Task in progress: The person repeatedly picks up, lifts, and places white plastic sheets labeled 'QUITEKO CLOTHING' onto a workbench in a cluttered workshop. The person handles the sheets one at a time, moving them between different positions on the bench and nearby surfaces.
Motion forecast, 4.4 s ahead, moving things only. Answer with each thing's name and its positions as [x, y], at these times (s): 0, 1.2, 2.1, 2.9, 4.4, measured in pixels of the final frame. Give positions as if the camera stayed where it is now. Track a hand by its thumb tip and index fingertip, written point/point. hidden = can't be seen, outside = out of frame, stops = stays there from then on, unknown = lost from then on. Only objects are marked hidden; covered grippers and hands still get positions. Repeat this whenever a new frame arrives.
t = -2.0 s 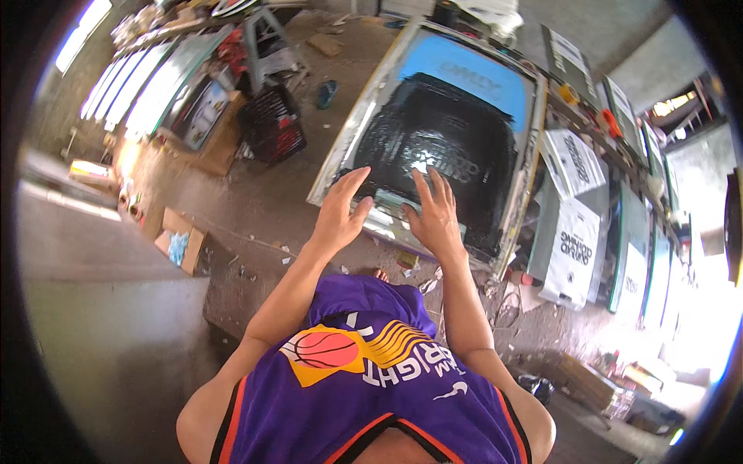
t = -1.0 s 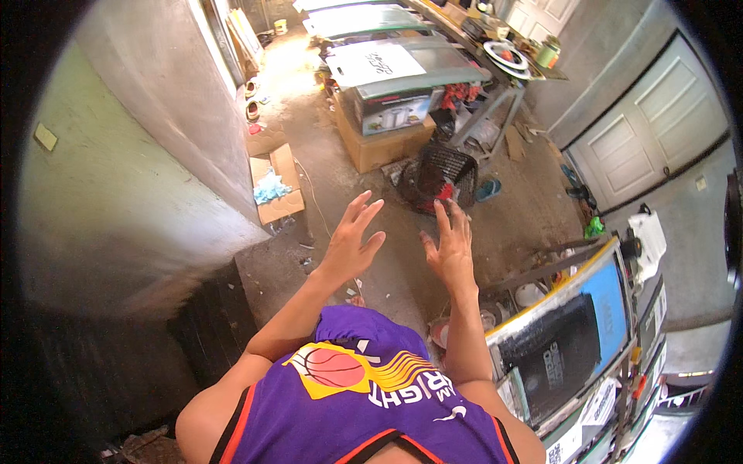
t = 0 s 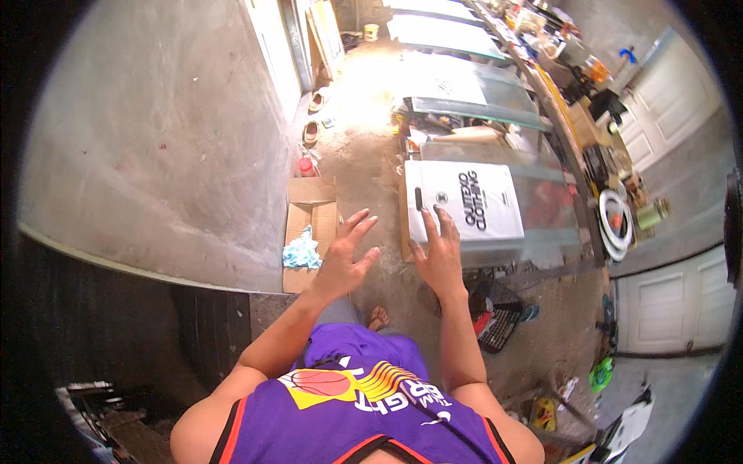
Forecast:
left hand: [376, 254]/[375, 221] [363, 25]/[365, 17] outside outside outside
right hand: [416, 244]/[428, 211] [381, 32]/[387, 19] outside outside outside

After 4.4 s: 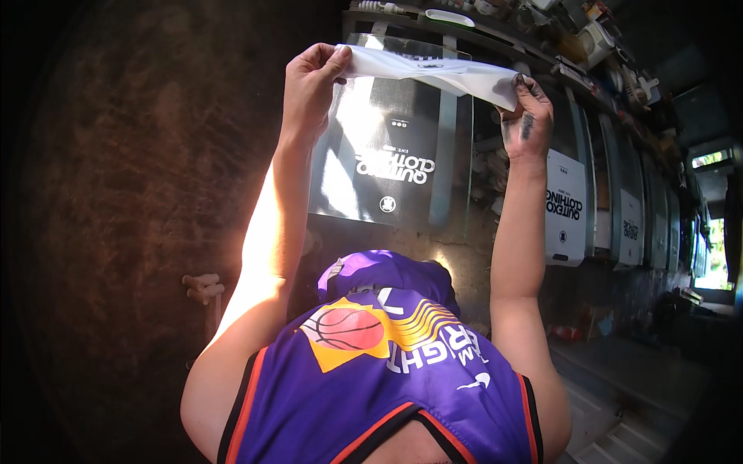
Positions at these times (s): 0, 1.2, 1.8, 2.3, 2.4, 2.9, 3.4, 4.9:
white printed plastic bag: [427, 72] [387, 158] stops
white printed plastic bag: [563, 206] [563, 206] [558, 208] [575, 196] [586, 185] [601, 167] [560, 202] [557, 197]
left hand: [347, 48]/[352, 59] [478, 242]/[471, 234] [519, 247]/[512, 254] [553, 198]/[550, 205] [571, 173]/[567, 180] [574, 192]/[569, 194] [522, 238]/[515, 231] [633, 230]/[632, 235]
right hand: [519, 80]/[519, 80] [533, 247]/[532, 247] [565, 256]/[561, 257] [593, 203]/[589, 205] [615, 184]/[612, 186] [619, 208]/[616, 205] [571, 255]/[568, 257] [649, 236]/[648, 236]

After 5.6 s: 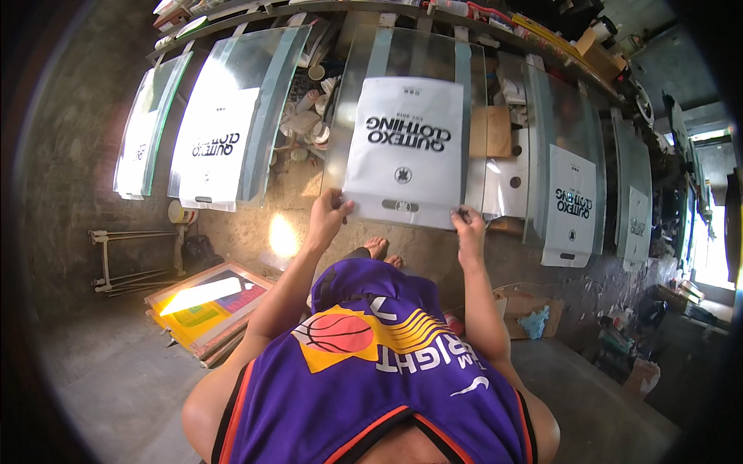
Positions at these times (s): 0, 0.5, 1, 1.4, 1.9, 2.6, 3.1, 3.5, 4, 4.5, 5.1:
white printed plastic bag: [570, 205] [570, 205] [569, 209] [573, 208] [625, 161] [575, 199] stops
white printed plastic bag: [637, 227] [637, 227] [637, 227] [637, 227] [637, 227] [637, 227] [637, 227] [626, 228] [647, 222] [652, 207] [640, 224]
left hand: [353, 202]/[346, 196] [399, 201]/[395, 191] [527, 252]/[518, 252] [545, 233]/[543, 238] [612, 178]/[605, 178] [543, 229]/[536, 222] [609, 249]/[604, 242] [610, 261]/[603, 266] [650, 227]/[647, 230] [643, 235]/[640, 239] [626, 249]/[623, 245]
right hand: [453, 212]/[454, 208] [502, 239]/[503, 237] [575, 259]/[575, 257] [586, 240]/[581, 239] [650, 196]/[649, 191] [589, 250]/[589, 249] [628, 254]/[627, 253] [631, 262]/[630, 262] [659, 231]/[657, 232] [660, 239]/[658, 238] [641, 266]/[640, 265]

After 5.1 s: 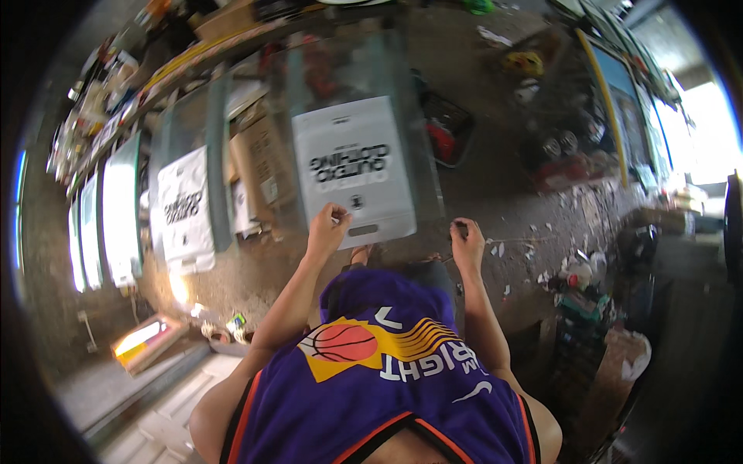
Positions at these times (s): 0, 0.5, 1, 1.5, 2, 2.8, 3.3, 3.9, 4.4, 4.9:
white printed plastic bag: hidden hidden hidden [658, 156] [658, 156] [658, 153] [678, 137] [664, 148] [657, 153] [659, 153]
left hand: [350, 217]/[343, 213] [534, 234]/[530, 229] [612, 238]/[608, 236] [656, 224]/[653, 224] [662, 206]/[659, 206] [651, 174]/[649, 176] [681, 139]/[679, 140] [659, 171]/[656, 171] [652, 176]/[649, 178] [665, 169]/[662, 170]
right hand: [454, 224]/[458, 221] [561, 251]/[561, 248] [618, 256]/[617, 254] [652, 238]/[651, 236] [667, 214]/[666, 213] [661, 172]/[658, 173] [684, 136]/[683, 134] [667, 170]/[664, 169] [660, 176]/[658, 177] [671, 170]/[669, 169]

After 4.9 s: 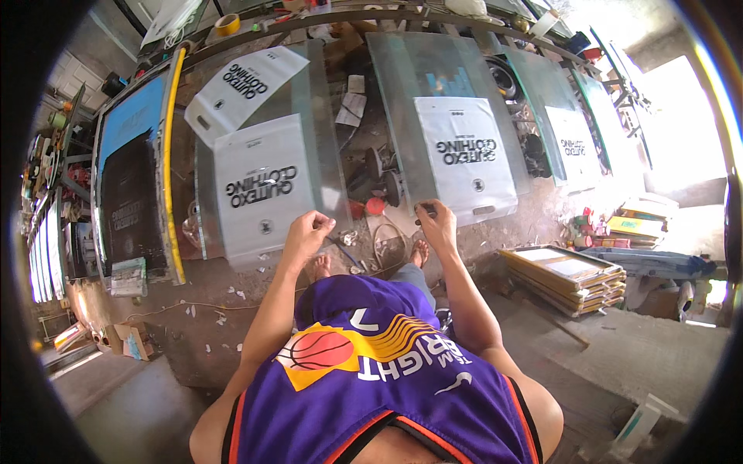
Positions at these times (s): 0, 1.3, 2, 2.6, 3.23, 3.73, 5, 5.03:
white printed plastic bag: [467, 157] [536, 75] [464, 133] [464, 127] [459, 137] [461, 133] [456, 60] [455, 56]
left hand: [331, 222]/[327, 225] [500, 63]/[499, 75] [435, 179]/[439, 172] [456, 169]/[445, 176] [456, 178]/[449, 179] [465, 168]/[460, 164] [408, 80]/[400, 67] [407, 74]/[399, 61]
right hand: [420, 208]/[422, 205] [580, 81]/[573, 84] [475, 199]/[467, 192] [483, 202]/[482, 194] [481, 198]/[475, 175] [499, 173]/[489, 177] [512, 76]/[508, 71] [512, 71]/[508, 66]

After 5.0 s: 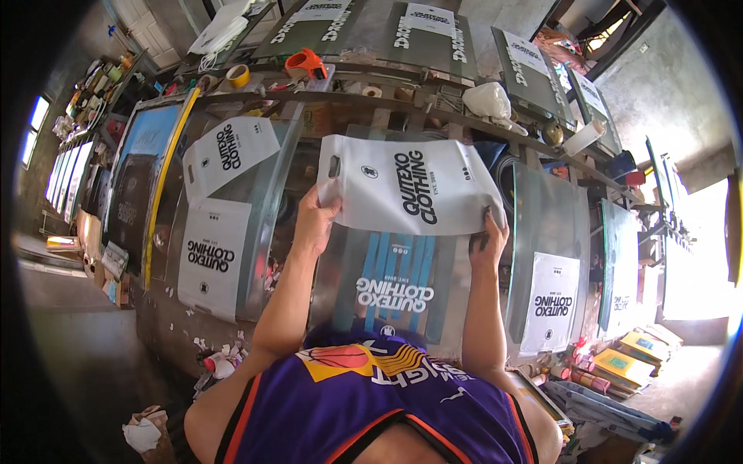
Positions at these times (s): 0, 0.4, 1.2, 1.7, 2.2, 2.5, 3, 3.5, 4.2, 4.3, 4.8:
white printed plastic bag: [214, 258] [214, 258] [214, 258] [214, 258] [212, 259] [191, 269] [217, 311] [330, 312] [409, 243] [409, 232] [407, 225]
white printed plastic bag: [409, 186] [407, 151] stops
left hand: [342, 200]/[341, 181] [350, 169]/[343, 156] [341, 267]/[339, 261] [294, 318]/[293, 312] [246, 306]/[248, 306] [222, 312]/[219, 304] [205, 361]/[195, 322] [273, 358]/[271, 311] [326, 277]/[342, 252] [329, 264]/[345, 242] [333, 248]/[347, 231]
right hand: [488, 212]/[491, 202] [462, 192]/[466, 187] [440, 263]/[443, 252] [374, 291]/[376, 279] [295, 289]/[297, 278] [274, 282]/[275, 281] [289, 274]/[285, 267] [428, 306]/[432, 292] [492, 260]/[496, 252] [489, 254]/[495, 244] [478, 250]/[485, 243]

